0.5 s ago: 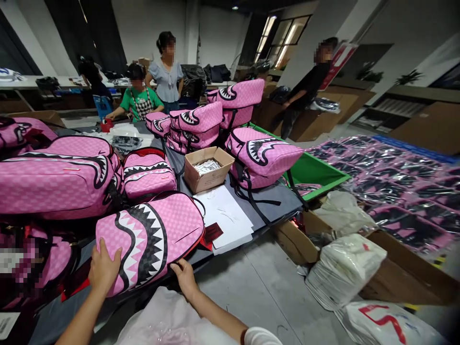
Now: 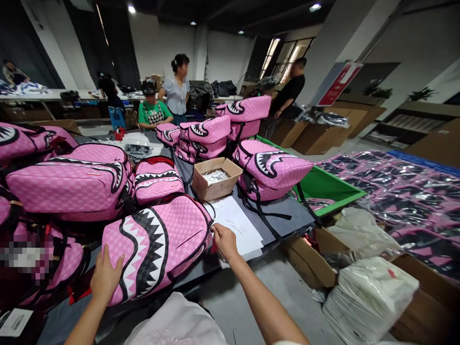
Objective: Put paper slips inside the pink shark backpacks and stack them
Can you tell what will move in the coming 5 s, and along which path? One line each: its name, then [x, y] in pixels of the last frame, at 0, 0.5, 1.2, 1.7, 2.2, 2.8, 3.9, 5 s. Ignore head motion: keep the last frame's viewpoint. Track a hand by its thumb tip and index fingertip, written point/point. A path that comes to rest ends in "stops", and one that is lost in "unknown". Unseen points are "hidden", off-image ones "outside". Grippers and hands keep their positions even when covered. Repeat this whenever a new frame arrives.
pink shark backpack: [157, 245] [117, 259] [148, 255] [162, 245] [162, 247] [149, 226] [149, 233] [153, 245]
left hand: [119, 251]/[104, 244] [150, 263]/[139, 233] [112, 241]/[124, 225] [135, 225]/[144, 220] [128, 221]/[133, 219] [111, 210]/[116, 213] [119, 211]/[125, 203] [156, 237]/[157, 235]
right hand: [213, 227]/[211, 232] [139, 235]/[151, 244] [162, 183]/[174, 189] [179, 190]/[190, 192] [184, 197]/[190, 199] [189, 193]/[185, 186] [161, 218]/[165, 222] [174, 243]/[163, 250]

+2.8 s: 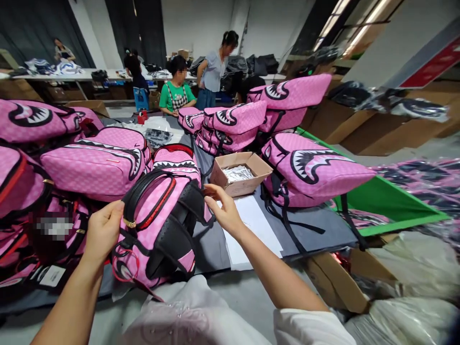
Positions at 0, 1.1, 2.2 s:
pink shark backpack: [160, 228] [158, 239] [160, 258]
left hand: [123, 207]/[129, 209] [130, 210]/[137, 200] [163, 252]/[165, 249]
right hand: [205, 198]/[202, 188] [172, 226]/[176, 230] [183, 260]/[170, 266]

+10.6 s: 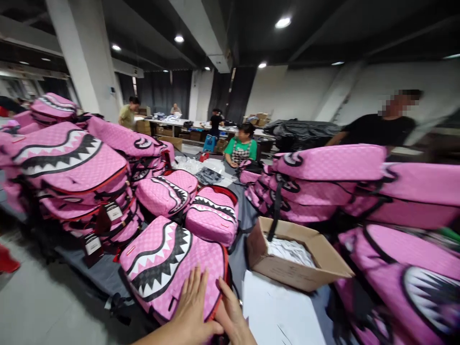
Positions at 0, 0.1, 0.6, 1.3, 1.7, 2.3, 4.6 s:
pink shark backpack: [172, 268] [160, 268] [161, 259] [165, 268] [175, 265] [178, 268] [189, 251]
left hand: [206, 326]/[198, 272] [204, 315]/[201, 276] [198, 304]/[210, 285] [199, 320]/[225, 303] [203, 299]/[219, 284] [205, 291]/[218, 277] [202, 270]/[210, 258]

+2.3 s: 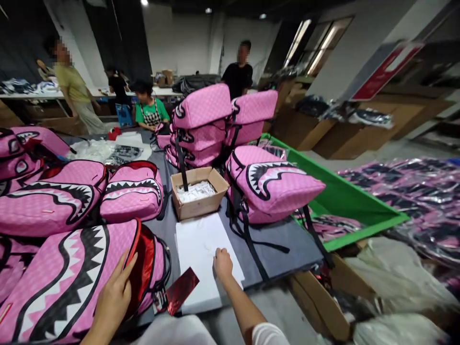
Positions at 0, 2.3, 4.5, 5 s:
pink shark backpack: [79, 280] [96, 251] hidden [65, 276]
small white packet: hidden hidden [195, 201] [153, 239]
left hand: [126, 273]/[138, 251] [117, 259]/[125, 241] unknown
right hand: [217, 254]/[216, 251] [206, 275]/[207, 264] [190, 189]/[192, 196] [153, 236]/[151, 237]

